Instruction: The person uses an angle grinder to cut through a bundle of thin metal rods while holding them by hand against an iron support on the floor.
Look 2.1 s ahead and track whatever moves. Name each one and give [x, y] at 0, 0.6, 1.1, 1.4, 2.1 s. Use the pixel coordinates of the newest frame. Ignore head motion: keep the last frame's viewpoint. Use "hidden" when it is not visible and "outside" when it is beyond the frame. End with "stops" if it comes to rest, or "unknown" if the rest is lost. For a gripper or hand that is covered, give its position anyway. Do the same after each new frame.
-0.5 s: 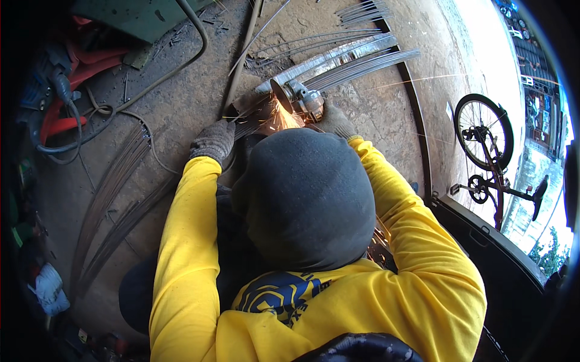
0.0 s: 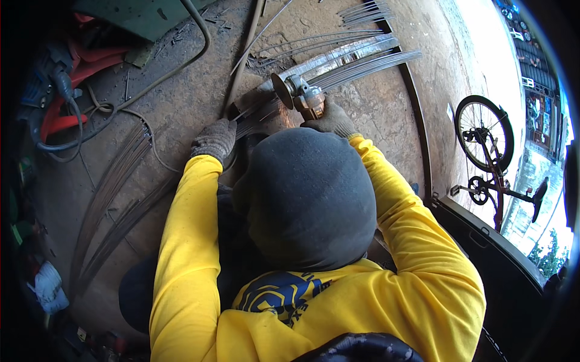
angle grinder: [303, 96] [304, 101] [304, 100] [303, 100] [316, 92]

